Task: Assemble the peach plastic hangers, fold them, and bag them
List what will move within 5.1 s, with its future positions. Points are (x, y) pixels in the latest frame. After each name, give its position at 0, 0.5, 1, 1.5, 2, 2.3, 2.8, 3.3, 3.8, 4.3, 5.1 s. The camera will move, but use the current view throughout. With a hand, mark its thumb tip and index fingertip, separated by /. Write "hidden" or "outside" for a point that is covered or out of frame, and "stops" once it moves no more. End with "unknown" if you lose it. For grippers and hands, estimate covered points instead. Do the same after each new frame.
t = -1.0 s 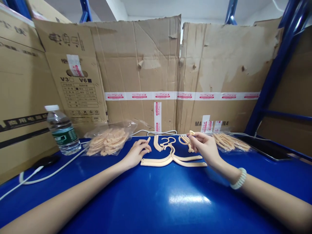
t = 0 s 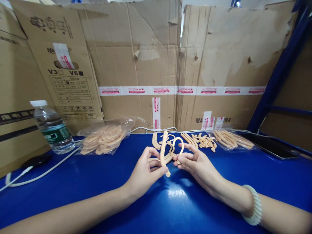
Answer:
peach plastic hanger hook: (178, 146) (177, 149) (177, 151) (178, 153) (192, 138) (182, 147) (174, 151) (158, 149) (159, 151) (159, 159) (161, 161)
peach plastic hanger arm: (163, 153) (153, 163) (154, 166) (154, 166) (165, 145) (155, 160) (151, 159) (148, 157) (148, 158) (149, 161) (151, 161)
peach plastic hanger arm: (186, 139) (186, 139) (186, 139) (186, 139) (186, 139) (186, 139) (186, 139) (187, 140) (190, 135) (171, 146) (180, 151)
left hand: (170, 169)/(159, 157) (169, 167)/(159, 168) (172, 170)/(161, 173) (172, 172)/(164, 170) (162, 178)/(164, 181) (175, 173)/(172, 165) (173, 168)/(167, 168) (171, 165)/(165, 164) (172, 167)/(168, 167) (174, 172)/(171, 169) (172, 176)/(170, 172)
right hand: (177, 158)/(180, 148) (174, 160)/(175, 164) (172, 163)/(176, 167) (171, 166)/(179, 169) (184, 147)/(187, 153) (176, 158)/(179, 162) (184, 144)/(182, 146) (189, 149)/(187, 151) (200, 128)/(197, 129) (178, 162)/(176, 147) (175, 166)/(172, 157)

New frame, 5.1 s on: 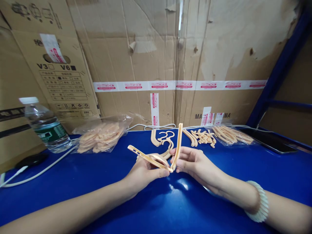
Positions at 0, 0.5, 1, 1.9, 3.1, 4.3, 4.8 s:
peach plastic hanger hook: (159, 158) (159, 158) (159, 157) (164, 134) (168, 144) stops
peach plastic hanger arm: (149, 159) (148, 157) (149, 157) (146, 144) (155, 161) (156, 164) (156, 164)
peach plastic hanger arm: (178, 148) (180, 148) (181, 150) (185, 151) (187, 159) stops
left hand: (171, 174)/(168, 169) (170, 174)/(168, 169) (170, 175)/(166, 169) (148, 143)/(145, 143) (157, 163)/(161, 157) (146, 155)/(157, 158) (145, 155)/(156, 158)
right hand: (174, 163)/(171, 154) (172, 169)/(173, 161) (172, 171)/(178, 167) (192, 151)/(191, 152) (192, 163)/(188, 155) (176, 185)/(169, 185) (175, 185)/(168, 186)

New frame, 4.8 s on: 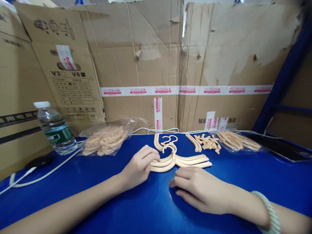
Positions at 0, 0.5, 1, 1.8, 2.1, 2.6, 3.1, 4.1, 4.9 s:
left hand: (149, 160)/(160, 163) (147, 159)/(158, 162) (147, 159)/(155, 158) (147, 160)/(150, 160) (147, 161)/(149, 160) (147, 160)/(150, 161) (146, 159)/(150, 162) (147, 160)/(149, 162) (151, 148)/(150, 152)
right hand: (180, 192)/(172, 192) (179, 191)/(172, 192) (179, 192)/(172, 193) (179, 191)/(171, 192) (180, 192)/(172, 192) (180, 192)/(172, 192) (180, 192)/(171, 192) (180, 192)/(172, 193) (183, 175)/(176, 178)

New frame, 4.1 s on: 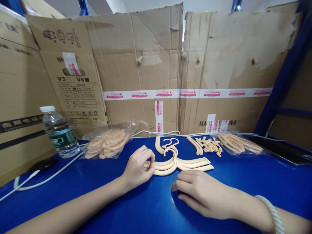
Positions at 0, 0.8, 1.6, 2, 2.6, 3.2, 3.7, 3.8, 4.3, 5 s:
peach plastic hanger hook: (175, 140) (175, 140) (175, 140) (184, 130) (186, 166) (185, 156) (181, 157) (180, 157) (183, 160) (179, 161)
peach plastic hanger arm: (157, 146) (157, 146) (157, 146) (152, 148) (169, 161) (159, 166) (158, 172) (160, 174) (161, 177) (161, 168)
left hand: (148, 163)/(151, 165) (153, 151)/(151, 155) (156, 147)/(161, 147) (153, 148)/(156, 151) (172, 172)/(174, 176) (171, 174)/(163, 169) (170, 175)/(163, 178) (171, 177)/(164, 182) (175, 182)/(166, 185) (178, 184)/(169, 172)
right hand: (182, 195)/(174, 197) (184, 179)/(178, 181) (175, 143)/(176, 141) (183, 129)/(186, 135) (187, 164)/(180, 163) (182, 172)/(188, 164) (181, 168)/(179, 173) (181, 168)/(179, 173) (180, 170)/(185, 176) (182, 167)/(181, 167)

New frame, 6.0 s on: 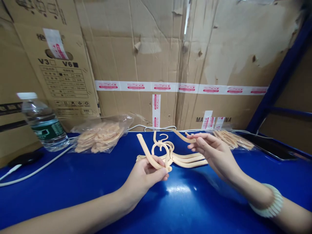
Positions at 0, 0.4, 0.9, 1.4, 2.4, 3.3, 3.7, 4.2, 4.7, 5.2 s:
peach plastic hanger hook: (162, 150) (169, 152) (170, 154) (166, 156) (161, 167) (170, 134) (174, 149) (173, 152) (168, 148) (172, 150)
peach plastic hanger arm: (150, 157) (153, 156) (151, 158) (151, 160) (151, 163) (156, 144) (156, 168) (158, 173) (158, 169) (156, 168)
peach plastic hanger arm: (184, 138) (171, 151) (175, 146) (186, 149) (191, 162) (191, 151) (191, 168) (190, 173) (185, 166) (191, 169)
left hand: (171, 171)/(164, 168) (172, 174)/(164, 170) (172, 173)/(164, 168) (171, 175)/(168, 170) (173, 184)/(168, 179) (148, 142)/(144, 140) (149, 168)/(144, 167) (156, 174)/(154, 168) (155, 168)/(159, 154) (155, 166)/(158, 153)
right hand: (197, 138)/(193, 138) (187, 153)/(185, 153) (182, 165)/(177, 151) (180, 165)/(178, 164) (174, 185)/(173, 179) (195, 156)/(199, 151) (199, 171)/(203, 166) (195, 172)/(189, 156) (186, 164)/(180, 159) (187, 159)/(181, 155)

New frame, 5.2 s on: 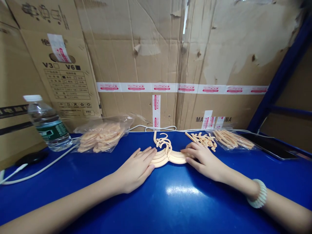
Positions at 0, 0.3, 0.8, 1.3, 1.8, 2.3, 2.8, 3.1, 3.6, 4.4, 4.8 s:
peach plastic hanger arm: (155, 138) (155, 138) (155, 138) (155, 138) (155, 138) (155, 138) (155, 138) (155, 138) (155, 138) (155, 138) (153, 131)
left hand: (155, 165)/(159, 152) (155, 166)/(159, 153) (155, 166)/(160, 153) (154, 164)/(160, 154) (153, 156)/(150, 159) (150, 153)/(152, 160) (148, 150)/(150, 155) (146, 149)/(149, 152) (148, 144)/(153, 141) (158, 144)/(158, 142) (154, 134)/(157, 136)
right hand: (187, 158)/(181, 154) (190, 160)/(181, 153) (190, 162)/(181, 153) (193, 146)/(187, 147) (196, 142)/(192, 143) (195, 142)/(191, 144) (195, 143)/(191, 145) (196, 143)/(192, 144) (180, 135)/(176, 136) (159, 138)/(159, 137) (160, 133)/(161, 132)

